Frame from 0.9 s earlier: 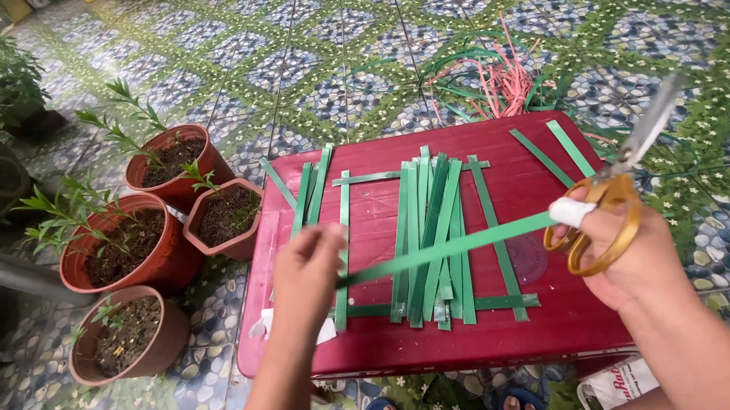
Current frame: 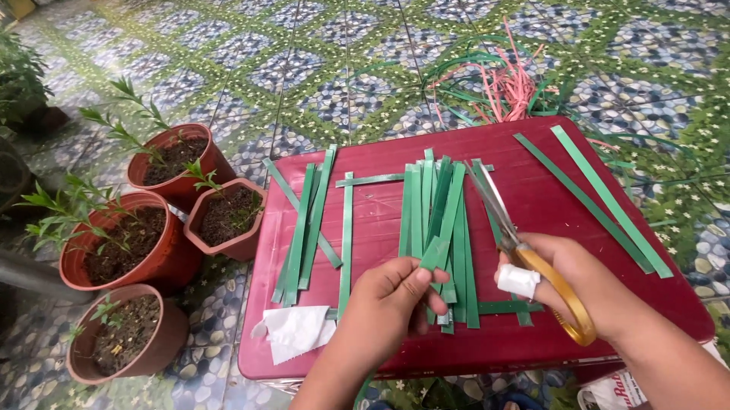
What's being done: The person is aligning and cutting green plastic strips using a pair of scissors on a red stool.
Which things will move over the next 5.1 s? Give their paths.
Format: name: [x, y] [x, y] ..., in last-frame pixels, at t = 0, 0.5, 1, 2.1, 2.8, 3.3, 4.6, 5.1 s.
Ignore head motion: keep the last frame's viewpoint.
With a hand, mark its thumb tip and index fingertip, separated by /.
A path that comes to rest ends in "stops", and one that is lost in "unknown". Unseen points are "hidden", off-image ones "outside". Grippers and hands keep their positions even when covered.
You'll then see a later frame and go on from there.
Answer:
yellow-handled scissors: [525, 254] [488, 285] [475, 289] [478, 291] [480, 291] [540, 221] [552, 220] [550, 223]
green plastic strip: [420, 279] [412, 272] [411, 271] [416, 275] [418, 277] [399, 278] [343, 362] [330, 352]
left hand: [424, 272]/[445, 281] [403, 276]/[430, 275] [419, 268]/[423, 292] [424, 279]/[422, 307] [425, 279]/[439, 294] [420, 282]/[422, 284] [439, 351]/[421, 365] [420, 339]/[400, 349]
right hand: [503, 283]/[493, 265] [491, 325]/[476, 294] [485, 318]/[492, 310] [467, 315]/[508, 309] [479, 309]/[518, 306] [526, 247]/[548, 255] [538, 240]/[590, 260] [537, 245]/[589, 259]

